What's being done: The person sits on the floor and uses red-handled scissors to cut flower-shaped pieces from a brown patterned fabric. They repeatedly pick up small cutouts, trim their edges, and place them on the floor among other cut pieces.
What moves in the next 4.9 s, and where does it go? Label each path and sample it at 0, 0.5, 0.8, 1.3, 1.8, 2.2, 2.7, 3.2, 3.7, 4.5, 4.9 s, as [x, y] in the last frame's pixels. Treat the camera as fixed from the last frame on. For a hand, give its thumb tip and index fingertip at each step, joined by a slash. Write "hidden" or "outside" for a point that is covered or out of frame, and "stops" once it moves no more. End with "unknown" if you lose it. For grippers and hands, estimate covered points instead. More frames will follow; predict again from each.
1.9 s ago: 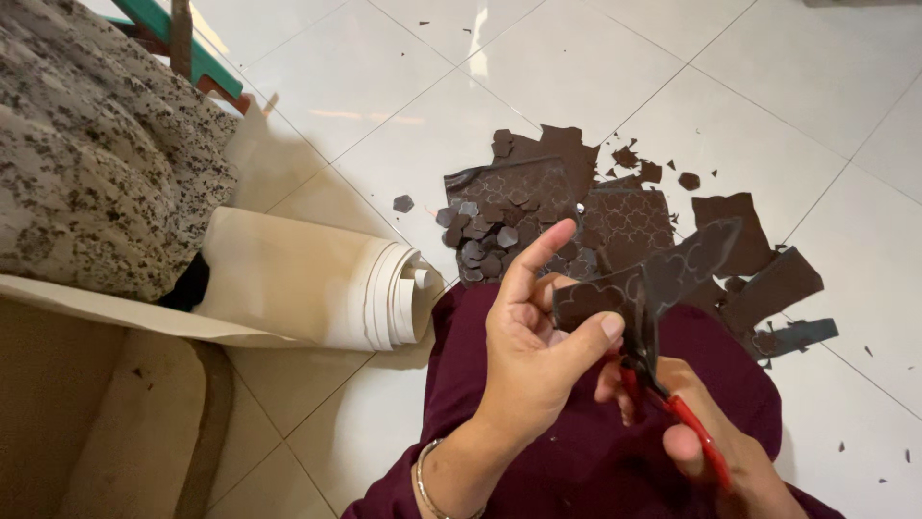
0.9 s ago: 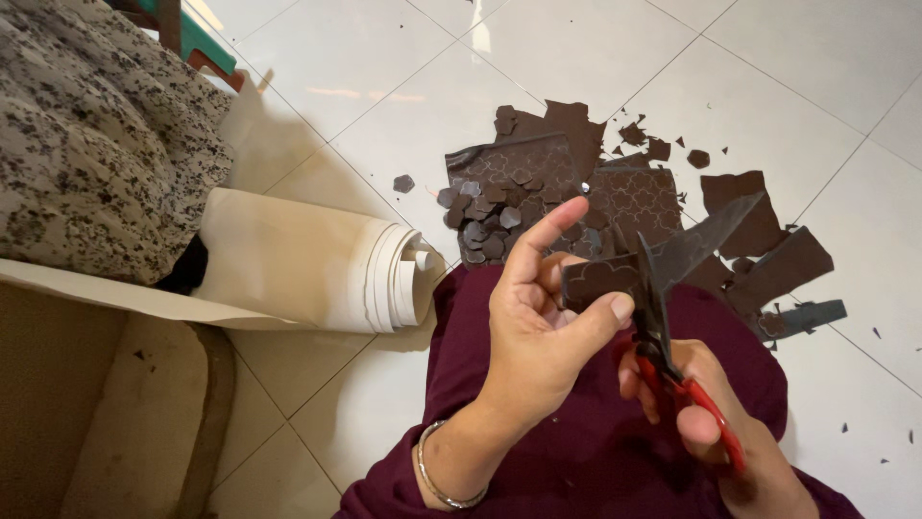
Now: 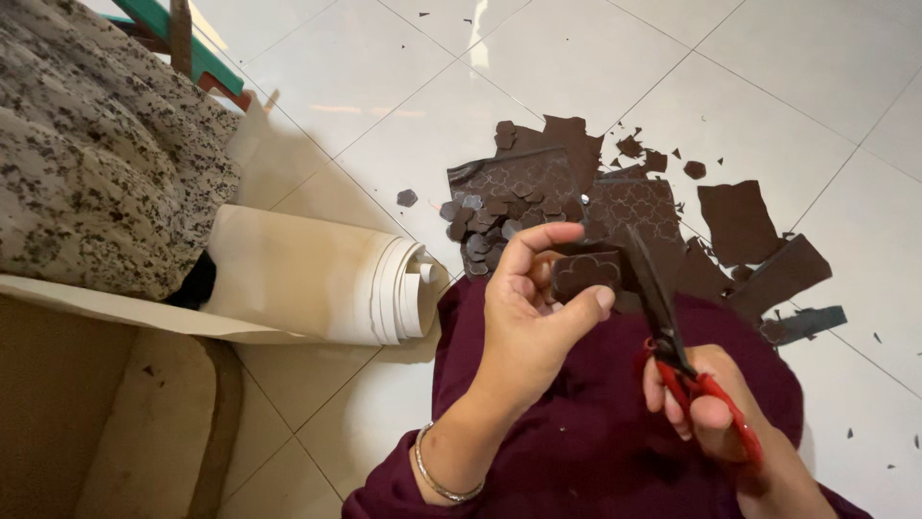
red-handled scissors: [670, 346] [681, 351] [668, 345] [663, 341] [689, 341] [693, 351] [686, 357] [683, 353] [696, 358] [687, 361] [716, 338]
small brown fabric piece with flower outline: [586, 275] [572, 271] [580, 276] [611, 279] [649, 285] [647, 299] [638, 307] [637, 308] [633, 310] [640, 311] [643, 318]
left hand: [603, 296]/[577, 237] [585, 291]/[582, 271] [589, 296]/[592, 282] [626, 298]/[617, 293] [664, 301]/[649, 299] [664, 312]/[647, 314] [654, 320]/[642, 323] [655, 323]/[645, 324] [652, 327]/[641, 328] [660, 325]/[644, 331] [664, 335]/[647, 323]
right hand: [721, 403]/[663, 405] [704, 405]/[639, 366] [694, 412]/[629, 359] [711, 418]/[617, 355] [745, 398]/[668, 337] [749, 428]/[678, 360] [762, 439]/[665, 356] [768, 434]/[647, 384] [778, 433]/[676, 380] [770, 431]/[653, 402] [770, 410]/[662, 365]

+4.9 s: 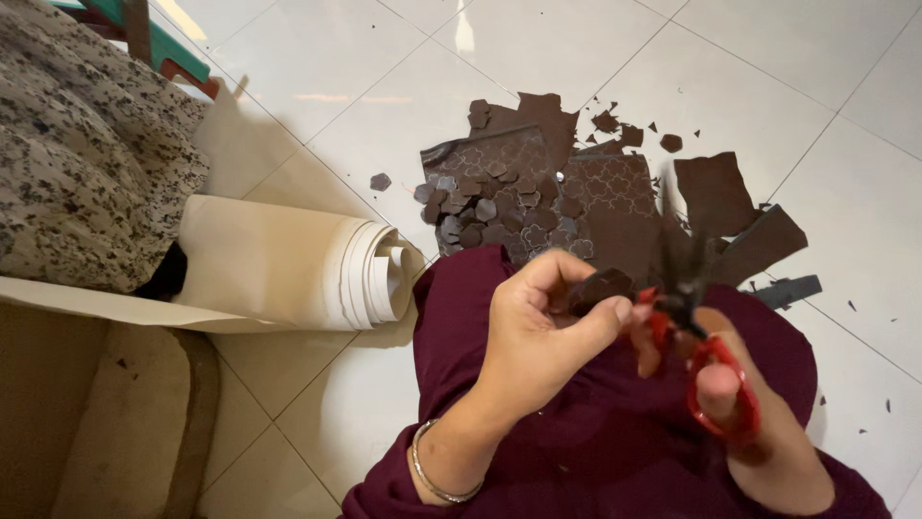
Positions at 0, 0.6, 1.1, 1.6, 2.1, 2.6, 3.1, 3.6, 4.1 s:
red-handled scissors: [678, 308] [705, 280] [633, 312] [628, 325] [630, 337] [636, 338] [675, 306] [702, 290] [628, 322]
small brown fabric piece with flower outline: [599, 290] [620, 298] [581, 263] [587, 271] [591, 283] [593, 283] [593, 293] [599, 284] [580, 275]
left hand: [620, 306]/[605, 295] [629, 315]/[629, 303] [596, 277]/[587, 284] [597, 288]/[589, 301] [604, 294]/[598, 309] [609, 294]/[602, 306] [609, 319]/[594, 316] [607, 294]/[597, 281] [592, 283]/[570, 283]
right hand: [726, 376]/[630, 339] [638, 321]/[624, 316] [647, 375]/[591, 329] [654, 389]/[607, 364] [670, 396]/[610, 375] [660, 391]/[611, 369] [656, 359]/[628, 309] [638, 328]/[628, 302] [645, 389]/[592, 345]

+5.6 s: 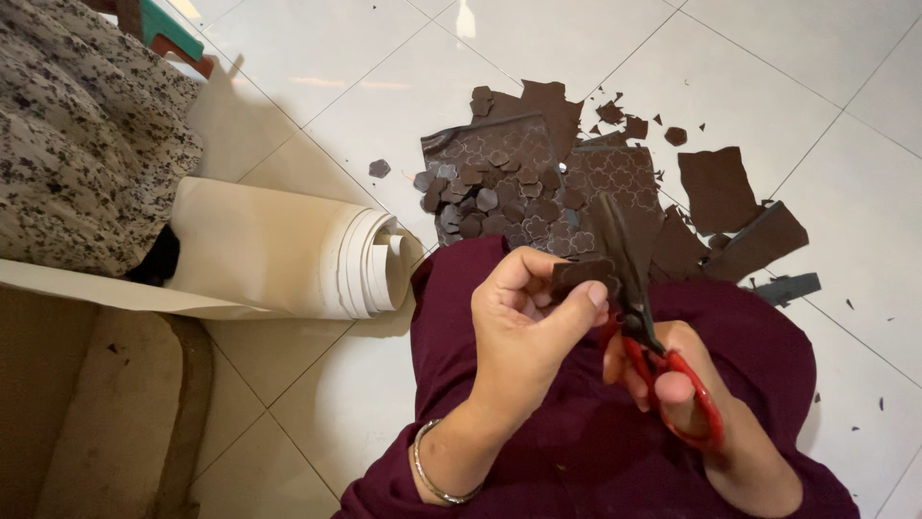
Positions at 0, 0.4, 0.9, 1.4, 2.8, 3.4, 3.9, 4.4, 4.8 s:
red-handled scissors: [637, 320] [651, 311] [632, 324] [635, 336] [644, 343] [651, 342] [641, 346] [633, 346] [630, 341]
small brown fabric piece with flower outline: [585, 278] [589, 266] [598, 269] [604, 279] [595, 293] [589, 295] [586, 292] [588, 279] [585, 271]
left hand: [593, 288]/[577, 282] [588, 281]/[585, 269] [602, 284]/[594, 278] [609, 291]/[602, 289] [609, 305]/[594, 304] [604, 310]/[587, 306] [604, 303]/[588, 303] [603, 291]/[587, 295] [599, 280]/[584, 287]
right hand: [682, 381]/[612, 366] [678, 385]/[595, 320] [650, 396]/[588, 335] [661, 404]/[598, 351] [690, 415]/[598, 356] [719, 420]/[636, 386] [707, 411]/[619, 385] [683, 392]/[618, 357] [672, 388]/[608, 377]

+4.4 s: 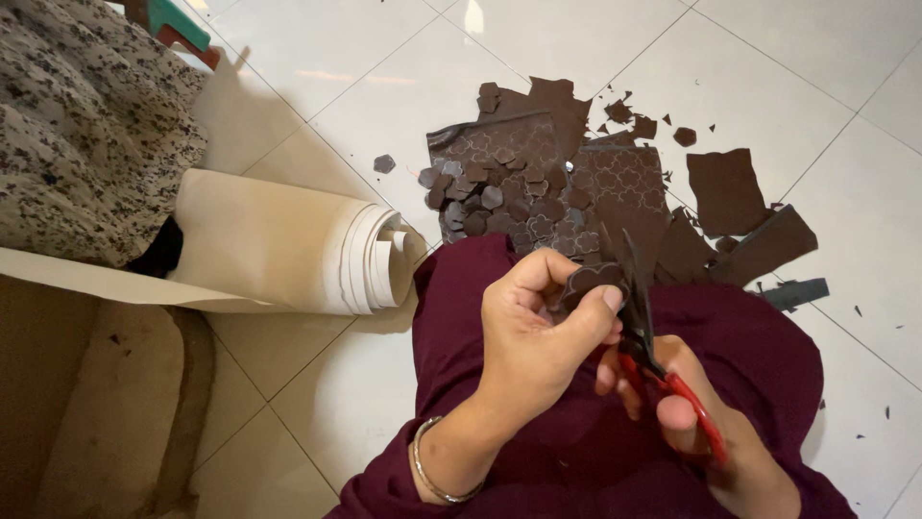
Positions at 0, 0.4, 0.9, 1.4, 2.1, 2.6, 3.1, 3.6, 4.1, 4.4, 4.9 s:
red-handled scissors: [638, 349] [634, 344] [621, 324] [594, 291] [604, 284] [617, 284] [584, 295] [601, 292] stops
small brown fabric piece with flower outline: [594, 281] [591, 272] [581, 259] [527, 219] [483, 202] [518, 198] [536, 292] [496, 184] hidden hidden hidden
left hand: [609, 293]/[593, 297] [605, 282]/[590, 289] [595, 265]/[580, 276] [534, 229]/[531, 223] [474, 197]/[495, 182] [501, 190]/[526, 178] [537, 305]/[531, 287] [494, 189]/[484, 171] [565, 281]/[568, 235] [559, 259]/[559, 250] [558, 241]/[552, 238]
right hand: [689, 397]/[622, 360] [677, 393]/[611, 379] [669, 383]/[604, 376] [631, 306]/[567, 338] [613, 278]/[570, 315] [584, 295]/[575, 305] [558, 308]/[553, 308] [572, 302]/[563, 306] [580, 297]/[566, 304] stops

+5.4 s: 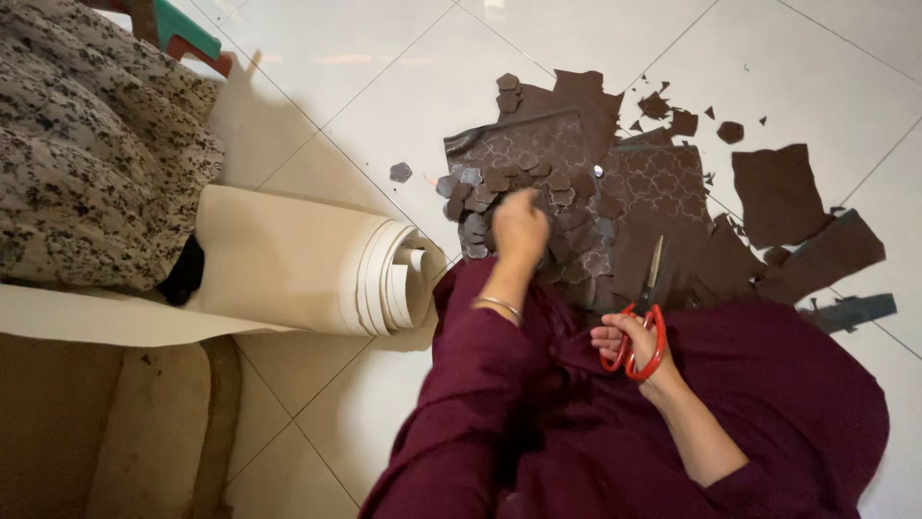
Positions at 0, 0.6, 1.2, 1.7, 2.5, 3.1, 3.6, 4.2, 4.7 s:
red-handled scissors: [645, 300] [649, 321] [641, 314] [640, 300] [687, 304] [818, 258] outside [906, 186] [711, 218]
small brown fabric piece with flower outline: hidden hidden hidden hidden hidden [444, 406] [445, 403] [445, 400] [431, 382]
small dark pentagon fabric cutout: [401, 172] [401, 172] [468, 181] hidden hidden hidden hidden hidden hidden
left hand: [535, 194]/[538, 175] [414, 176]/[403, 166] [477, 179]/[482, 175] [585, 262]/[587, 221] [571, 269]/[563, 218] [451, 388]/[451, 371] [457, 397]/[450, 373] [449, 388]/[447, 366] [456, 363]/[440, 348]
right hand: [615, 308]/[601, 313] [621, 333]/[608, 341] [612, 321]/[599, 329] [604, 308]/[595, 313] [642, 297]/[635, 299] [808, 276]/[806, 282] [740, 262]/[743, 269] [848, 222]/[857, 235] [680, 240]/[669, 244]

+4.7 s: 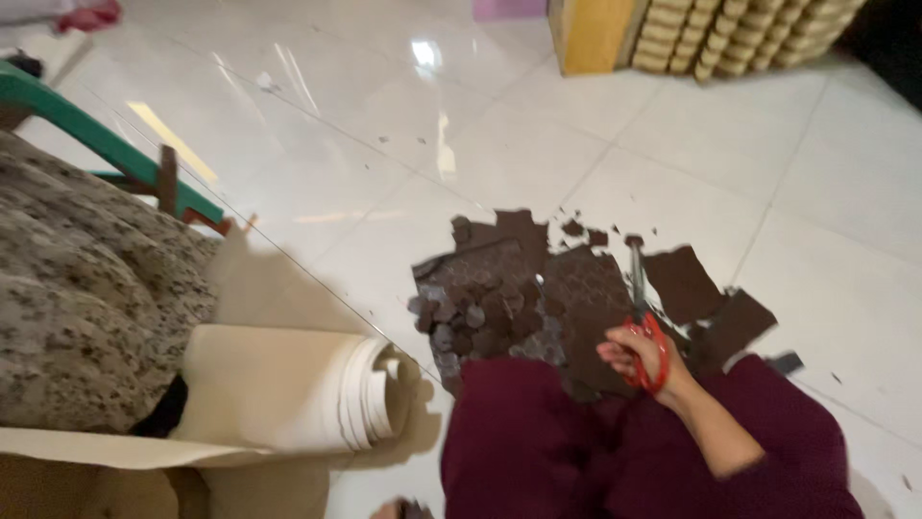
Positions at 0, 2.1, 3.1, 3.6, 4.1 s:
red-handled scissors: [640, 308] [664, 322] [629, 328] [655, 289] [615, 344]
small brown fabric piece with flower outline: [415, 510] hidden [575, 313] [575, 323] [552, 305]
left hand: [439, 484]/[421, 470] [535, 506]/outside [584, 309]/[597, 293] [586, 321]/[588, 307] [564, 304]/[557, 286]
right hand: [620, 329]/[613, 335] [633, 331]/[630, 338] [595, 350]/[590, 344] [621, 313]/[622, 304] [601, 354]/[591, 360]

